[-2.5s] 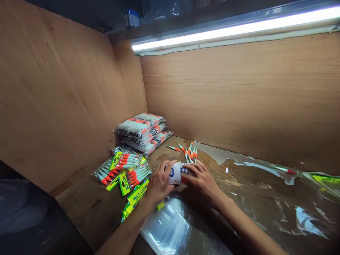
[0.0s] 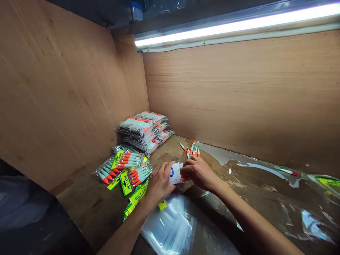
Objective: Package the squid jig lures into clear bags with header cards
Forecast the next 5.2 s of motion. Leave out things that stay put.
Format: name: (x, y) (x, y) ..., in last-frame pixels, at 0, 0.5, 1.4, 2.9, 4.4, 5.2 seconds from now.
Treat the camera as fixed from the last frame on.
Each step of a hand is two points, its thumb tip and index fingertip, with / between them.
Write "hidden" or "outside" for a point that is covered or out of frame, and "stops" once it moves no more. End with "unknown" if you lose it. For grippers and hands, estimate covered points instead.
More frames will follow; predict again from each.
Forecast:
folded white card with blue lettering: (177, 173) (180, 168) (178, 168) (177, 167) (195, 194) (195, 192)
orange and pale green squid jig lure: hidden (181, 176) (179, 175) (178, 174) (198, 204) (198, 202)
orange and pale green squid jig lure: hidden (180, 172) (178, 171) (177, 170) (198, 200) (198, 197)
orange and pale green squid jig lure: (183, 174) (179, 168) (177, 167) (177, 167) (198, 195) (198, 193)
orange and pale green squid jig lure: hidden (197, 150) (190, 144) (176, 163) (199, 191) (199, 189)
orange and pale green squid jig lure: hidden hidden hidden (188, 156) (199, 186) (198, 185)
left hand: (176, 183)/(176, 163) (174, 182)/(172, 160) (171, 180)/(169, 158) (170, 180)/(167, 159) (190, 204)/(192, 178) (189, 204)/(195, 182)
right hand: (184, 173)/(183, 174) (200, 150)/(196, 149) (195, 143)/(193, 139) (193, 157)/(192, 159) (201, 185)/(204, 185) (200, 185)/(202, 184)

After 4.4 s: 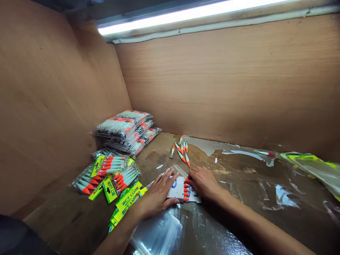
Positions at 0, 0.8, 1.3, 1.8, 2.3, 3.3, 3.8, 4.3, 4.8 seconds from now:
folded white card with blue lettering: (182, 190) (183, 186) (183, 182) (185, 188) (185, 187) (183, 182) (178, 171) (207, 185) (212, 214)
clear bag with yellow-green header card: (173, 174) (173, 174) (173, 174) (173, 174) (173, 174) (173, 174) (173, 174) (160, 183) (160, 184)
orange and pale green squid jig lure: (186, 199) (185, 197) (186, 191) (188, 197) (188, 194) (187, 178) (183, 163) (205, 186) (204, 210)
orange and pale green squid jig lure: (186, 195) (185, 192) (186, 187) (189, 192) (188, 190) (184, 175) (180, 164) (206, 183) (205, 206)
orange and pale green squid jig lure: (186, 190) (186, 188) (185, 183) (188, 188) (187, 186) (182, 173) (177, 164) (207, 179) (204, 199)
orange and pale green squid jig lure: (186, 186) (186, 184) (185, 179) (188, 184) (187, 182) (179, 171) (173, 165) (208, 175) (205, 194)
orange and pale green squid jig lure: (187, 181) (186, 180) (185, 173) (188, 178) (187, 178) (177, 169) (170, 166) (209, 172) (205, 191)
left hand: (178, 201)/(179, 174) (178, 200)/(182, 177) (180, 195)/(181, 170) (180, 202)/(185, 179) (180, 201)/(184, 179) (181, 186)/(173, 162) (174, 171)/(179, 167) (163, 184)/(158, 182) (159, 184)/(156, 173)
right hand: (188, 179)/(192, 179) (187, 180)/(190, 178) (189, 172)/(189, 171) (189, 177)/(191, 176) (191, 174)/(189, 174) (187, 170)/(183, 171) (175, 191)/(190, 158) (221, 205)/(211, 167) (213, 201)/(207, 169)

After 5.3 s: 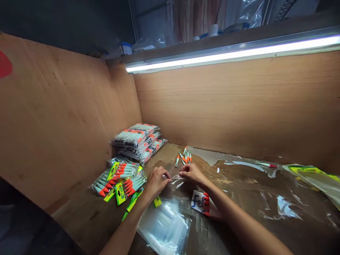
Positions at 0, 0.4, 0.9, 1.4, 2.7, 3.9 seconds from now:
folded white card with blue lettering: (205, 204) (205, 204) (222, 200) (221, 211) (216, 207) (194, 163)
clear bag with yellow-green header card: (171, 184) (170, 184) (183, 198) (185, 198) (192, 199) (192, 184)
orange and pale green squid jig lure: (206, 213) (206, 213) (219, 210) (212, 221) hidden hidden
orange and pale green squid jig lure: (206, 208) (206, 208) (219, 205) (212, 215) hidden hidden
orange and pale green squid jig lure: (207, 203) (207, 203) (219, 200) (212, 210) hidden hidden
orange and pale green squid jig lure: (207, 198) (207, 198) (218, 195) (211, 206) hidden hidden
orange and pale green squid jig lure: (206, 194) (206, 194) (218, 190) (211, 201) hidden hidden
left hand: (170, 181)/(170, 176) (170, 174)/(168, 180) (187, 186)/(184, 192) (211, 234)/(205, 203) (217, 238)/(229, 227) (207, 182)/(200, 158)
right hand: (178, 173)/(180, 173) (197, 179)/(195, 168) (239, 219)/(228, 187) (232, 233)/(223, 197) (229, 234)/(221, 203) (229, 166)/(235, 140)

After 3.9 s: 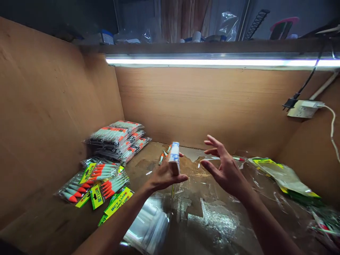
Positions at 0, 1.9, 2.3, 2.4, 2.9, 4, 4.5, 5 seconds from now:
folded white card with blue lettering: (174, 157) (138, 155) (155, 163) (158, 166) (180, 160) (213, 160) stops
clear bag with yellow-green header card: (174, 178) (159, 172) (165, 183) (168, 189) (174, 213) (183, 191) (183, 190) (186, 192)
left hand: (187, 175)/(181, 154) (147, 163)/(154, 145) (158, 165)/(165, 154) (158, 166)/(170, 158) (158, 167)/(181, 170) (181, 189)/(183, 183) (185, 194)/(180, 193) (182, 192)/(181, 189)
right hand: (205, 159)/(211, 137) (202, 170)/(196, 158) (202, 171)/(195, 160) (199, 170)/(193, 158) (183, 152)/(184, 140) (186, 188)/(185, 190) unknown

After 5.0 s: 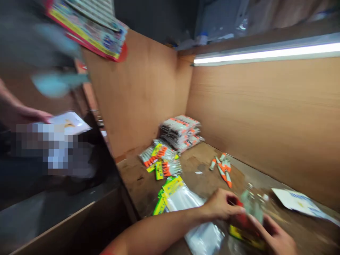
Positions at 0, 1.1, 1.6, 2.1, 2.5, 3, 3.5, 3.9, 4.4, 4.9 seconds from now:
clear bag with yellow-green header card: (250, 216) (243, 210) (243, 212) (247, 215) (250, 211) (255, 221) (254, 216) (254, 220) (252, 227) (251, 227)
left hand: (247, 214)/(242, 208) (251, 208)/(244, 209) (255, 209)/(250, 205) (257, 213)/(254, 213) (251, 200)/(249, 206) (253, 206)/(249, 206) (250, 200)/(248, 202) (256, 214)/(251, 207) (261, 224)/(252, 218) (261, 225)/(254, 219)
right hand: (250, 215)/(250, 214) (253, 212)/(248, 211) (255, 211)/(249, 213) (256, 213)/(253, 214) (261, 210)/(255, 207) (259, 211)/(249, 210) (262, 209)/(253, 209) (260, 211)/(252, 211) (283, 213)/(274, 201) (279, 216)/(268, 206)

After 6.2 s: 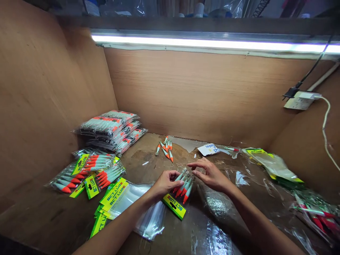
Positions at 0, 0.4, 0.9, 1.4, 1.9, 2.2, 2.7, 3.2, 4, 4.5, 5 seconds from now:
clear bag with yellow-green header card: (181, 191) (181, 185) (178, 179) (178, 184) (183, 196) (184, 196) (186, 197) (186, 197) (190, 211) stops
left hand: (185, 182)/(184, 180) (182, 175)/(181, 172) (182, 176)/(182, 172) (183, 181)/(182, 178) (191, 192)/(188, 190) (193, 191)/(190, 189) (194, 188)/(190, 187) (194, 192)/(192, 189) (199, 207)/(198, 204) (196, 200)/(194, 196) (198, 205)/(193, 203)
right hand: (194, 171)/(188, 165) (200, 160)/(199, 151) (182, 182)/(184, 181) (181, 184)/(186, 181) (191, 194)/(193, 193) (191, 192)/(193, 193) (192, 190)/(193, 192) (192, 190)/(195, 192) (201, 189)/(199, 191) stops

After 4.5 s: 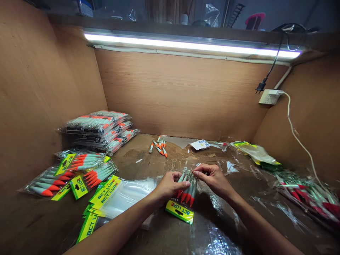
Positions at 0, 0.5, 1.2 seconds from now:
left hand: (191, 184)/(189, 183) (193, 188)/(189, 189) (194, 193)/(194, 192)

